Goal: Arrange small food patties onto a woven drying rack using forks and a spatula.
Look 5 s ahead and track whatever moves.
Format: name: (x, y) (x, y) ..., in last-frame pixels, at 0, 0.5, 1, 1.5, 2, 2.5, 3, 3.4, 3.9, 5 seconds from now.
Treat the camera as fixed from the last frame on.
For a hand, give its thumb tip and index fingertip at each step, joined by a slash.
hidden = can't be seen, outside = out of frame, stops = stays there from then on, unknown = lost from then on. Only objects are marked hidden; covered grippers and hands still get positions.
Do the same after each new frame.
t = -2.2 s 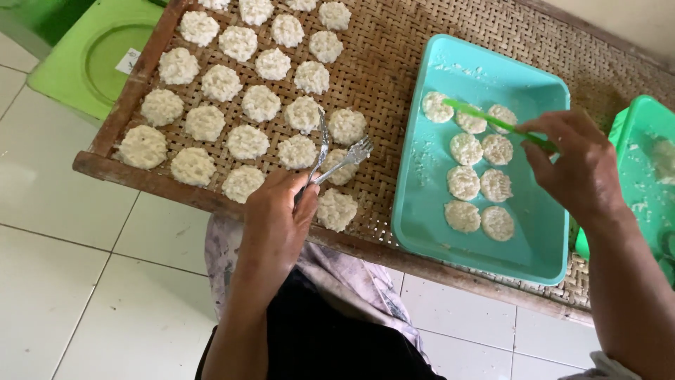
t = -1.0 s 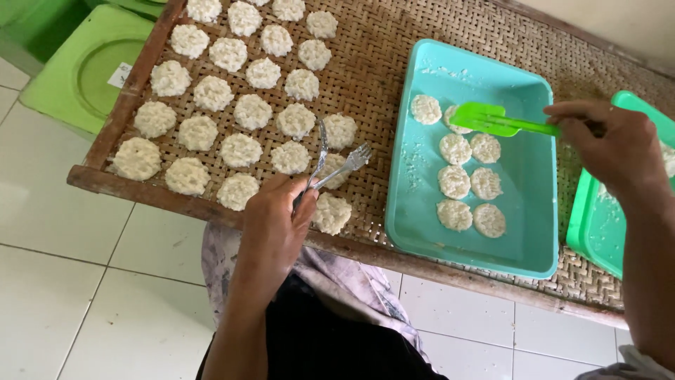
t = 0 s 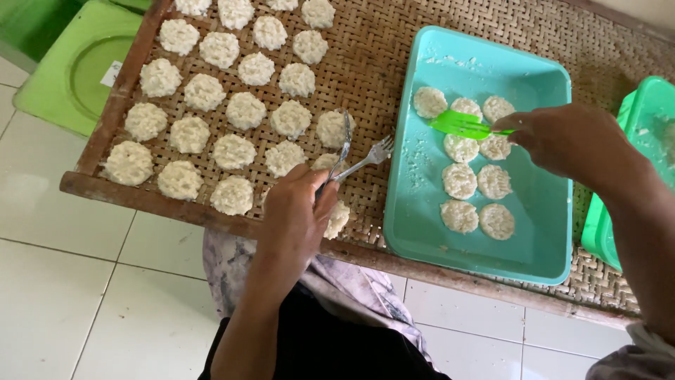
green plastic spatula: (485, 130) (475, 125) (454, 119) (465, 114) (420, 86) (380, 94) (386, 95) (406, 63) (386, 84) (387, 74)
pair of metal forks: (348, 163) (375, 112) (371, 105) (350, 91) (279, 95) (314, 98) (319, 101) (287, 100) (287, 118) (288, 105)
round white patty: (429, 101) (427, 102) (412, 106) (418, 99) (365, 66) (331, 82) stops
left hand: (333, 190)/(333, 176) (363, 139)/(361, 130) (361, 128)/(362, 124) (342, 119)/(339, 107) (276, 121)/(269, 107) (305, 128)/(302, 120) (304, 130)/(303, 123) (280, 127)/(278, 130) (278, 143)/(276, 136) (281, 130)/(281, 133)
right hand: (514, 139)/(502, 129) (497, 135)/(484, 123) (471, 122)/(457, 115) (483, 127)/(468, 111) (448, 99)/(434, 86) (396, 99)/(385, 94) (407, 101)/(395, 95) (435, 83)/(411, 51) (409, 97)/(391, 77) (423, 77)/(399, 66)

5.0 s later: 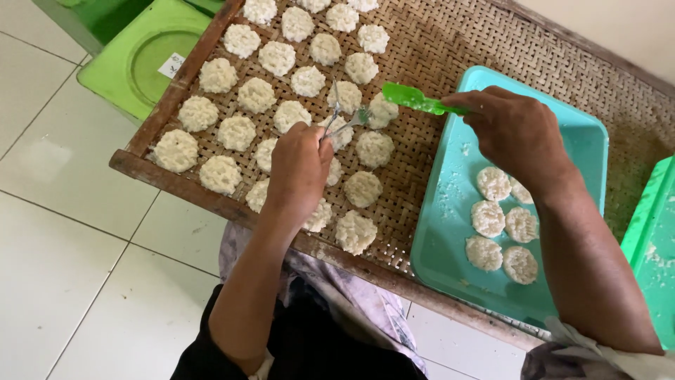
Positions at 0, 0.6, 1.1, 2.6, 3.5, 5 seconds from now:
green plastic spatula: (435, 107) (432, 115) (428, 120) (437, 99) (431, 116) (446, 104)
pair of metal forks: (339, 120) (334, 113) (325, 117) (335, 125) stops
left hand: (329, 142)/(327, 145) (325, 135)/(324, 137) (316, 139)/(313, 142) (327, 144)/(323, 145) stops
right hand: (468, 114)/(447, 101) (461, 119)/(440, 107) (459, 129)/(438, 115) (462, 96)/(448, 90) (459, 120)/(442, 108) (480, 106)/(464, 97)

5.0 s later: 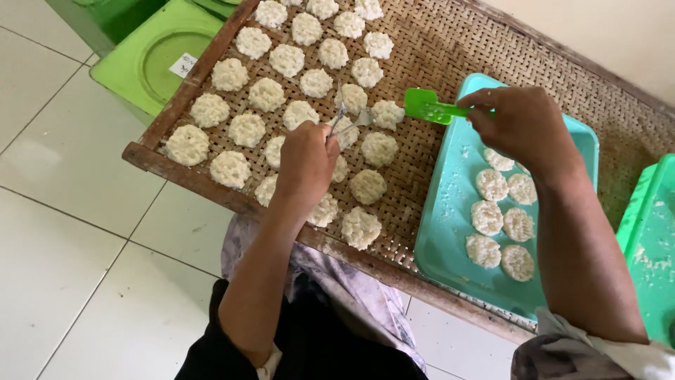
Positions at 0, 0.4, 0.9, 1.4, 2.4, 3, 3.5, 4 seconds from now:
green plastic spatula: (449, 111) (444, 126) (445, 115) (437, 118) (459, 111) (447, 109) (441, 119) (444, 116)
pair of metal forks: (342, 123) (338, 121) (342, 122) (340, 125) (360, 124) (365, 120) (345, 119) (360, 123)
left hand: (335, 140)/(331, 144) (331, 138)/(326, 138) (335, 141)/(329, 136) (332, 142)/(327, 136) (352, 145)/(349, 149) (356, 137)/(354, 144) (340, 137)/(335, 139) (351, 142)/(348, 145)
right hand: (482, 113)/(467, 104) (483, 129)/(467, 117) (479, 121)/(467, 107) (466, 124)/(454, 112) (488, 120)/(474, 106) (469, 115)/(460, 106) (462, 123)/(453, 116) (469, 119)/(459, 112)

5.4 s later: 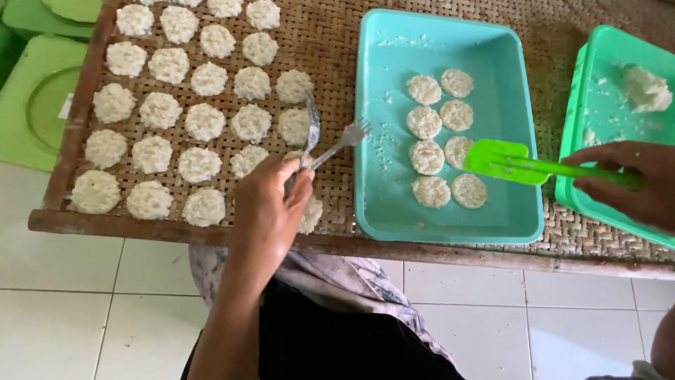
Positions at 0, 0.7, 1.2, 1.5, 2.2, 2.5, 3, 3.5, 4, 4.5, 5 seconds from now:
green plastic spatula: (548, 169) (507, 208) (475, 201) (444, 197) (396, 68) (330, 40) (329, 45) (336, 42) (346, 19) (338, 17) (340, 25)
pair of metal forks: (320, 149) (369, 194) (370, 203) (355, 202) (262, 64) (233, 36) (271, 52) (269, 56) (239, 65) (240, 68) (242, 61)
round white patty: (431, 191) (431, 191) (414, 198) (392, 192) (327, 52) (275, 27) (282, 40) (280, 42) stops
left hand: (309, 176)/(304, 166) (355, 220)/(352, 220) (354, 229)/(353, 226) (337, 234)/(335, 233) (247, 102)/(247, 98) (226, 61)/(229, 59) (265, 83)/(264, 83) (259, 83)/(260, 88) (231, 93)/(231, 98) (236, 94)/(235, 100) (233, 85)/(238, 92)
right hand: (583, 189)/(570, 163) (540, 225)/(527, 206) (505, 211)/(488, 196) (470, 206)/(451, 191) (426, 82)/(412, 62) (351, 52)/(342, 40) (345, 44)/(341, 46) (354, 41)/(352, 40) (371, 22)/(355, 7) (368, 22)/(350, 11) (369, 26)/(355, 18)

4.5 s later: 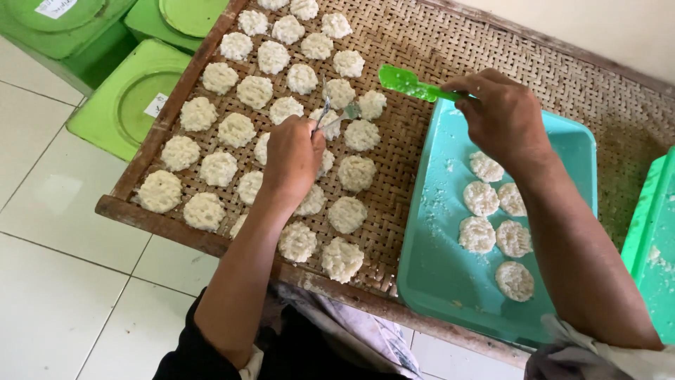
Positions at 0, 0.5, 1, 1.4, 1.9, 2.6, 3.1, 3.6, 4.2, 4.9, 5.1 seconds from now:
green plastic spatula: (430, 92) (430, 99) (423, 103) (419, 92) (401, 93) (409, 65) (401, 71) (403, 78) (425, 75) (440, 79) (435, 81)
pair of metal forks: (329, 116) (333, 111) (327, 103) (303, 100) (294, 105) (272, 104) (267, 105) (273, 109) (272, 113) (283, 112) (283, 111)
left hand: (320, 137)/(315, 141) (320, 130)/(322, 137) (319, 125)/(322, 129) (299, 122)/(299, 127) (290, 125)/(290, 131) (269, 127)/(268, 127) (264, 129)/(265, 130) (269, 134)/(268, 129) (266, 135)/(256, 122) (276, 136)/(271, 130) (276, 135)/(270, 128)
right hand: (457, 102)/(443, 90) (457, 105)/(446, 96) (452, 107)/(440, 98) (450, 98)/(435, 88) (427, 92)/(412, 79) (435, 73)/(425, 56) (425, 72)/(420, 60) (433, 68)/(414, 64) (458, 67)/(442, 61) (470, 86)/(458, 71) (468, 81)/(453, 71)

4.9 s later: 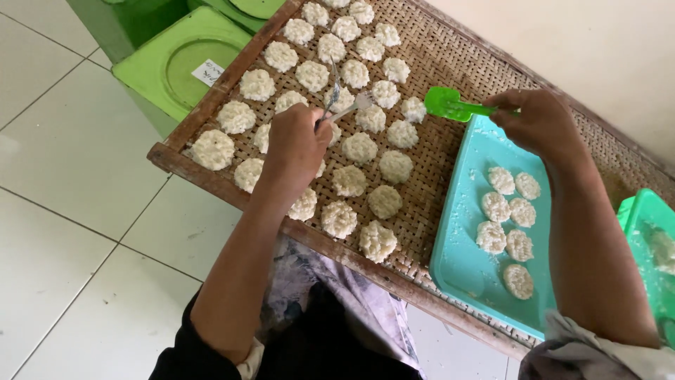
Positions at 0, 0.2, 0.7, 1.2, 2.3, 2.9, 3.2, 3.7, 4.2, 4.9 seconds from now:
green plastic spatula: (469, 109) (464, 110) (458, 104) (460, 108) (470, 118) (460, 105) (458, 105) (469, 113) (461, 118) (449, 106)
right hand: (495, 119)/(485, 106) (493, 115)/(482, 105) (486, 104)/(476, 99) (489, 112)/(478, 104) (501, 126)/(491, 114) (486, 117)/(475, 103) (481, 114)/(473, 105) (495, 120)/(486, 107) (487, 123)/(476, 112) (476, 103)/(466, 98)

